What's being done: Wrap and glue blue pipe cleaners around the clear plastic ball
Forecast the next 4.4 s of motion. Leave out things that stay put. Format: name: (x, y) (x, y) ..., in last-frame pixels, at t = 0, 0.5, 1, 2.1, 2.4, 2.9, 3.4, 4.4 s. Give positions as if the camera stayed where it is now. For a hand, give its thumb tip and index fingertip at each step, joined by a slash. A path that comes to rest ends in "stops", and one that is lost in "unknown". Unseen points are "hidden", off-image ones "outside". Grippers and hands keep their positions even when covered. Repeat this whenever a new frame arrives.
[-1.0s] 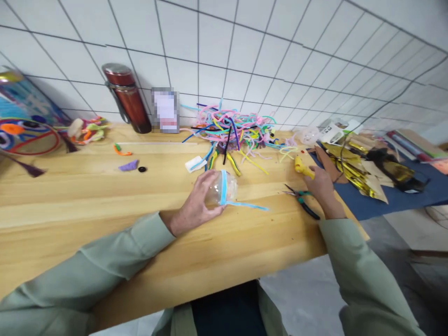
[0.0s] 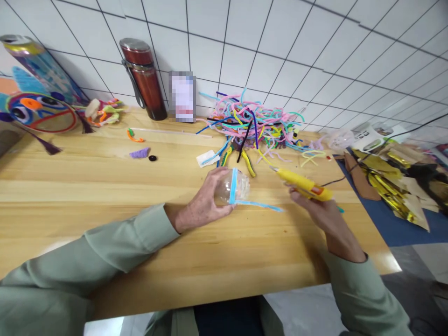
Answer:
yellow hot glue gun: (303, 185) (276, 201) (274, 204) stops
right hand: (290, 192)/(289, 187) (271, 209)/(266, 204) (266, 212)/(266, 208) (266, 213)/(265, 209) (269, 212)/(269, 212) (266, 211)/(265, 208) (265, 210)/(268, 214) (265, 210)/(271, 216)

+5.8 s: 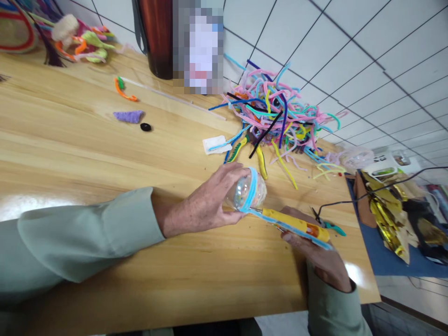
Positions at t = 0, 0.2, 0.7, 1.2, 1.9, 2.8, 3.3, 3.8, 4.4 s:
yellow hot glue gun: (294, 224) (294, 224) (294, 224) (294, 224) (294, 224) (295, 225) (350, 205) (351, 209) (353, 214)
right hand: (281, 231)/(281, 236) (282, 229)/(281, 234) (282, 230)/(281, 236) (280, 232)/(281, 233) (279, 231)/(283, 234) (278, 228)/(281, 232) (333, 217)/(320, 209) unknown

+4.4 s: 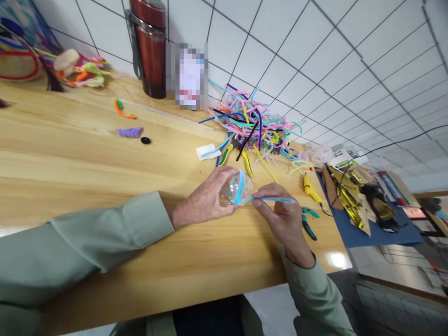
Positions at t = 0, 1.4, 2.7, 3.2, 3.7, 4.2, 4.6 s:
light blue pipe cleaner: (239, 200) (241, 191) (242, 192) (241, 190) (241, 192) stops
right hand: (251, 200)/(250, 198) (245, 181)/(247, 186) (244, 179)/(245, 182) (244, 178)/(245, 179) (245, 178)/(244, 177) stops

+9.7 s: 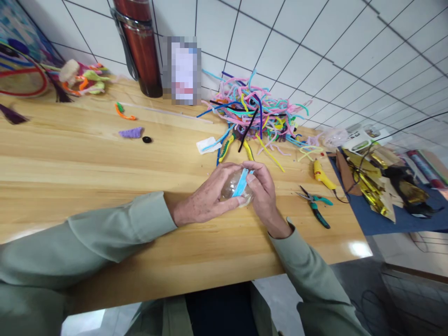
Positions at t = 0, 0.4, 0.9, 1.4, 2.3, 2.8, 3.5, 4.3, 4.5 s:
left hand: (243, 202)/(248, 170) (243, 202)/(246, 173) (244, 207)/(247, 174) (243, 203)/(248, 177) (242, 206)/(251, 180) (243, 202)/(246, 183) (244, 205)/(248, 185) (242, 207)/(241, 175) (241, 206)/(240, 175)
right hand: (247, 174)/(244, 166) (246, 176)/(244, 167) (245, 180)/(245, 166) (244, 186)/(243, 168) (241, 187)/(241, 171) (242, 189)/(241, 171) (242, 193)/(243, 174) (242, 200)/(243, 174) (247, 195)/(247, 170)

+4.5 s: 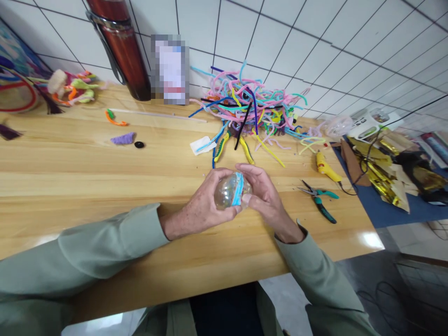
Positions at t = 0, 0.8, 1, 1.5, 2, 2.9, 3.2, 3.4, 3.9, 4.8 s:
right hand: (241, 196)/(241, 169) (237, 197)/(236, 175) (238, 197)/(237, 173) (237, 203)/(241, 175) (237, 206)/(242, 178) (237, 207)/(241, 179) (237, 207)/(241, 180) (237, 207)/(241, 180) (237, 207)/(241, 179) (242, 200)/(241, 177)

